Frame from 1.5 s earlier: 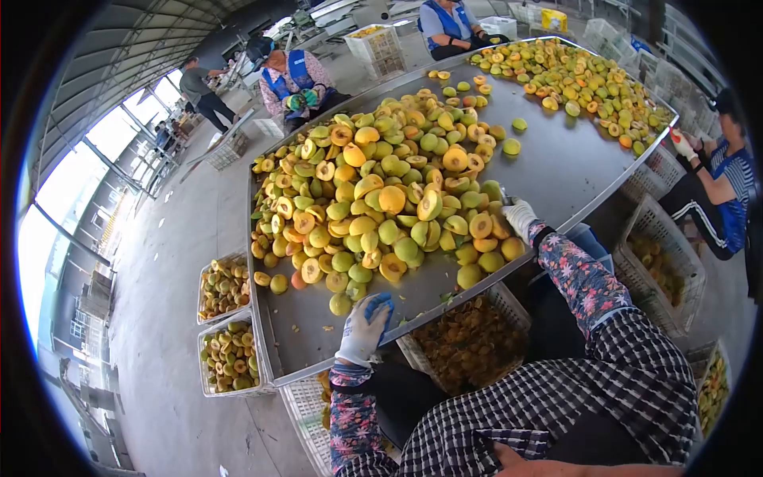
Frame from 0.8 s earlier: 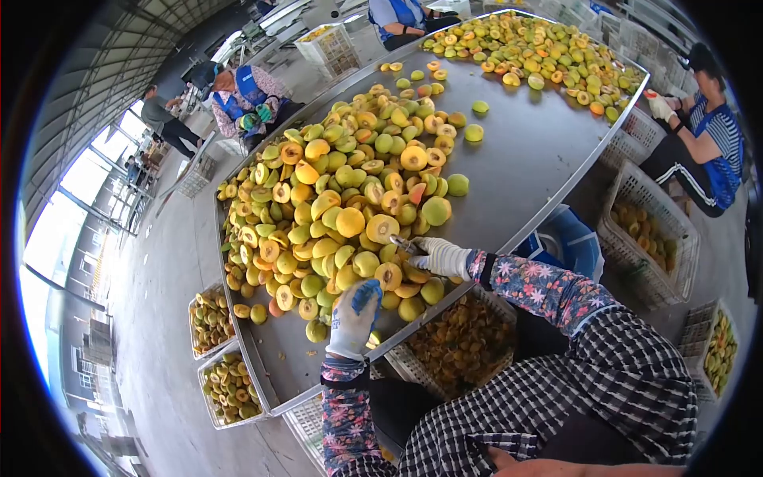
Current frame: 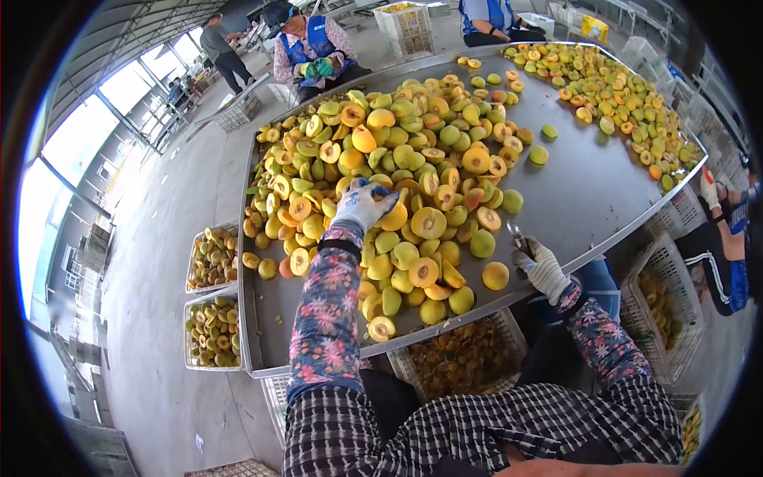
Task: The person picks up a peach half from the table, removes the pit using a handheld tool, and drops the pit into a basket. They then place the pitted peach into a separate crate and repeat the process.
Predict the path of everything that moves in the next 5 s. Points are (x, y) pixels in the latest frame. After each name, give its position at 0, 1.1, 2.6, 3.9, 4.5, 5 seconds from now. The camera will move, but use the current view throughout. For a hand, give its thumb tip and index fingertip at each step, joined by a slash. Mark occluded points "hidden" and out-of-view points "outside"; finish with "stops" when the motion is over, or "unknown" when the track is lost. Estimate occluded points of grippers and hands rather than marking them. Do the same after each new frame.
metal pitting tool: (517, 236) (523, 246) (468, 315) (432, 363) (421, 374) (431, 381)
orange peach half: hidden (387, 121) (403, 317) (418, 363) (405, 372) (418, 367)
left hand: (396, 197)/(381, 190) (396, 129)/(379, 112) (398, 311)/(386, 283) (428, 361)/(400, 344) (400, 367)/(403, 347) (393, 355)/(407, 344)
right hand: (516, 256)/(515, 246) (519, 262)/(520, 245) (465, 342)/(461, 320) (440, 383)/(443, 369) (424, 393)/(424, 384) (434, 394)/(436, 383)

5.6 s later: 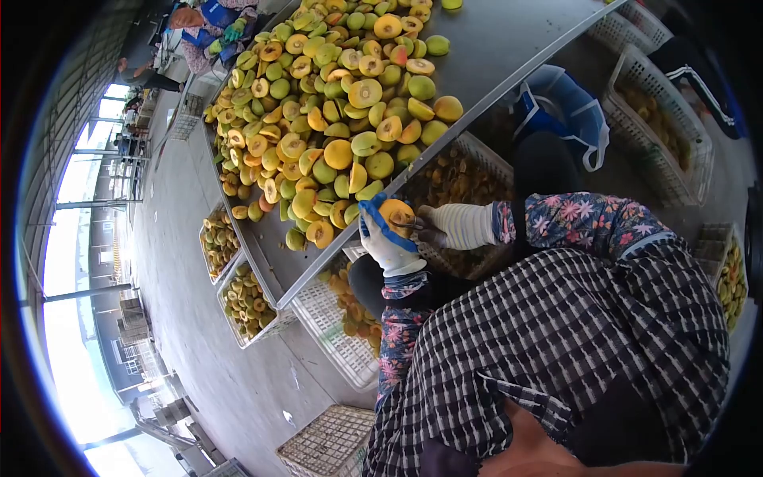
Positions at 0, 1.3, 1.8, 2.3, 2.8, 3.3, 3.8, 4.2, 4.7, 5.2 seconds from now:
metal pitting tool: (412, 223) (417, 220) (424, 221) (429, 219) (446, 222) (457, 216) (461, 227) (452, 188) (438, 185) (431, 196)
orange peach half: (396, 217) (405, 213) (415, 211) (423, 202) (442, 207) (448, 200) (431, 210) (410, 221) (332, 328) hidden
left hand: (378, 204)/(376, 196) (380, 193)/(394, 191) (386, 186)/(403, 189) (390, 186)/(409, 185) (413, 182)/(430, 183) (422, 180)/(431, 180) (400, 188)/(418, 185) (365, 216)/(388, 202) (296, 296)/(290, 288) (342, 202)/(324, 198)
right hand: (424, 239)/(423, 227) (425, 232)/(425, 237) (425, 236)/(429, 238) (436, 236)/(432, 225) (449, 232)/(455, 244) (459, 235)/(458, 232) (468, 239)/(467, 235) (455, 205)/(457, 205) (446, 202)/(448, 202) (443, 214)/(445, 213)

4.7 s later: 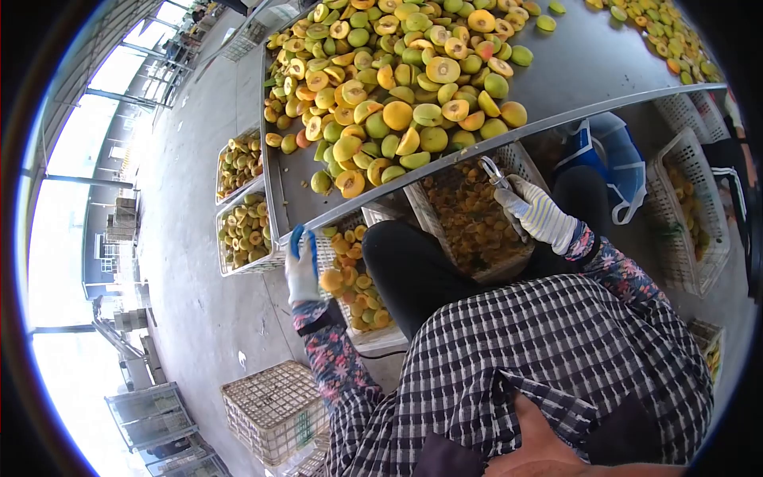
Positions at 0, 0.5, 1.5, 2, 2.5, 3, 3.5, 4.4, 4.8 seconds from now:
metal pitting tool: (495, 175) (485, 183) (456, 155) (461, 162) (461, 176) (465, 194) (480, 201) (479, 186) (474, 196)
yellow-green peach half: hidden hidden (438, 161) (441, 165) (444, 168) (451, 179) (464, 182) (460, 173) (466, 180)
left hand: (307, 236)/(303, 226) (385, 162)/(366, 152) (409, 152)/(424, 139) (414, 156)/(429, 138) (438, 163)/(434, 149) (432, 159)/(446, 155) (438, 157)/(457, 157) (439, 155)/(454, 151) (446, 148)/(464, 160)
right hand: (498, 193)/(497, 195) (491, 203)/(490, 203) (468, 182)/(467, 160) (471, 190)/(472, 171) (475, 199)/(475, 181) (481, 188)/(467, 191) (481, 217)/(476, 194) (484, 212)/(477, 186) (486, 218)/(479, 193)

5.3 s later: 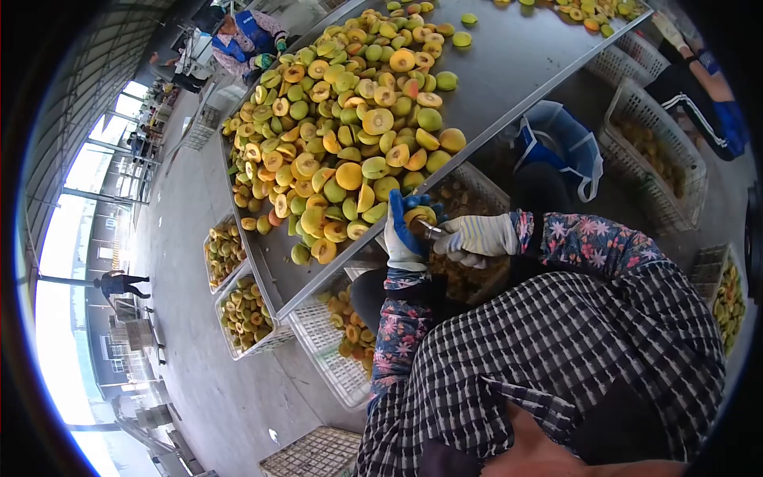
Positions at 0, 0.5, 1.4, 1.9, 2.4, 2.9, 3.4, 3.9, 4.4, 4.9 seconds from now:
metal pitting tool: (433, 230) (446, 231) (467, 235) (460, 214) (468, 215) (458, 216) (444, 207) (409, 214) (416, 222) (416, 229)
yellow-green peach half: (420, 219) (436, 219) (366, 254) (396, 239) hidden hidden hidden hidden hidden hidden
greenish peach half: hidden hidden hidden hidden hidden hidden (328, 220) (395, 215) (395, 225) (399, 227)
left hand: (393, 195)/(413, 201) (416, 191)/(436, 200) (334, 235)/(356, 232) (365, 223)/(385, 216) (309, 271)/(308, 266) (358, 228)/(342, 220) (321, 215)/(323, 202) (362, 210)/(378, 189) (377, 215)/(384, 203) (396, 215)/(376, 209)
right hand: (440, 249)/(445, 252) (450, 249)/(451, 252) (473, 245)/(461, 224) (474, 230)/(457, 198) (479, 229)/(463, 207) (473, 228)/(454, 204) (462, 223)/(443, 196) (426, 229)/(423, 210) (435, 234)/(432, 217) (435, 241)/(429, 222)

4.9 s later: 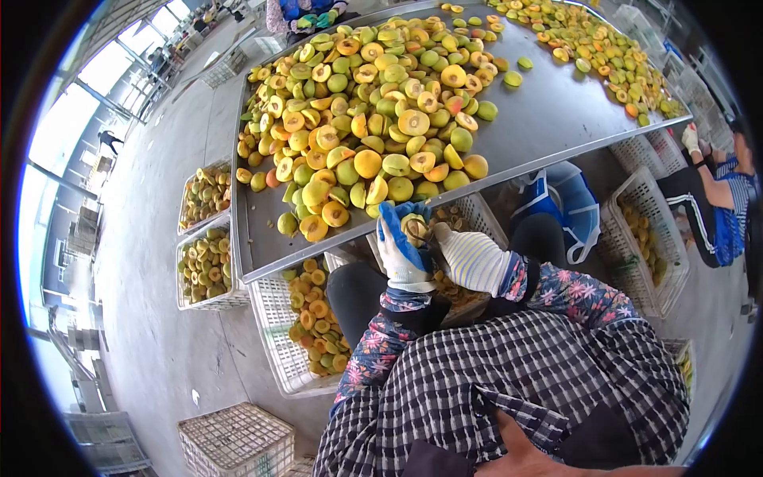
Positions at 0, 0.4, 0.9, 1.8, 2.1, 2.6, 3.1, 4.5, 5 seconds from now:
metal pitting tool: (427, 235) (426, 229) (431, 234) (428, 245) (431, 249) (438, 248) (457, 253) (437, 220) (428, 236)
greenish peach half: (414, 228) (415, 222) (417, 227) (420, 232) (426, 240) (430, 233) (346, 250) hidden hidden
yellow peach half: (335, 213) (335, 213) (335, 213) (335, 213) (335, 213) (335, 213) (335, 213) (418, 219) (419, 227)
left hand: (416, 215)/(397, 203) (381, 207)/(402, 199) (431, 216)/(409, 203) (406, 203)/(425, 215) (416, 202)/(433, 217) (416, 198)/(435, 204) (339, 229)/(348, 236) (400, 206)/(413, 194) (429, 213)/(415, 204)
right hand: (441, 253)/(441, 233) (439, 251)/(439, 229) (439, 252)/(440, 239) (431, 265)/(427, 257) (435, 271)/(429, 252) (435, 261)/(442, 271) (468, 265)/(469, 255) (448, 240)/(450, 218) (445, 253)/(446, 239)

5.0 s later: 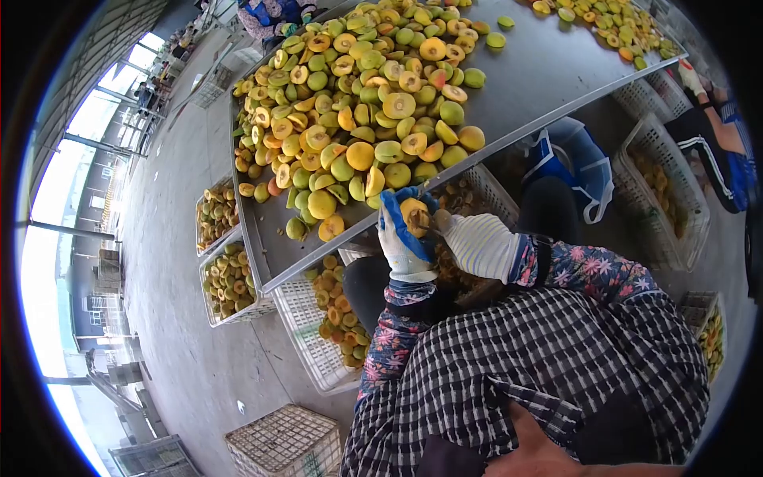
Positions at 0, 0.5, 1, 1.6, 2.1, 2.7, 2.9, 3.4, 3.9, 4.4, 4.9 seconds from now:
metal pitting tool: (427, 222) (430, 228) (432, 225) (436, 245) (478, 224) (453, 232) (425, 217) (423, 220) (429, 222) (427, 233) (425, 228)
yellow peach half: (414, 216) (417, 213) (415, 216) (427, 224) hidden hidden hidden hidden hidden hidden hidden
yellow-orange peach half: (331, 228) (331, 228) (331, 228) (331, 228) (331, 228) (324, 211) (348, 215) (406, 215) (410, 219) stops
left hand: (422, 200)/(406, 192) (394, 199)/(413, 194) (376, 196)/(418, 194) (407, 193)/(431, 196) (330, 252)/(325, 250) (323, 211)/(313, 208) (321, 204)/(334, 193) (392, 205)/(390, 189) (367, 210)/(401, 193) (372, 205)/(406, 200) (383, 213)/(396, 197)
right hand: (447, 238)/(446, 222) (440, 250)/(436, 237) (442, 243)/(437, 237) (439, 255)/(443, 263) (486, 235)/(494, 220) (464, 247)/(470, 233) (439, 239)/(439, 221) (442, 231)/(443, 214) (439, 246)/(437, 240) (429, 252)/(427, 245) (426, 250)/(423, 243)

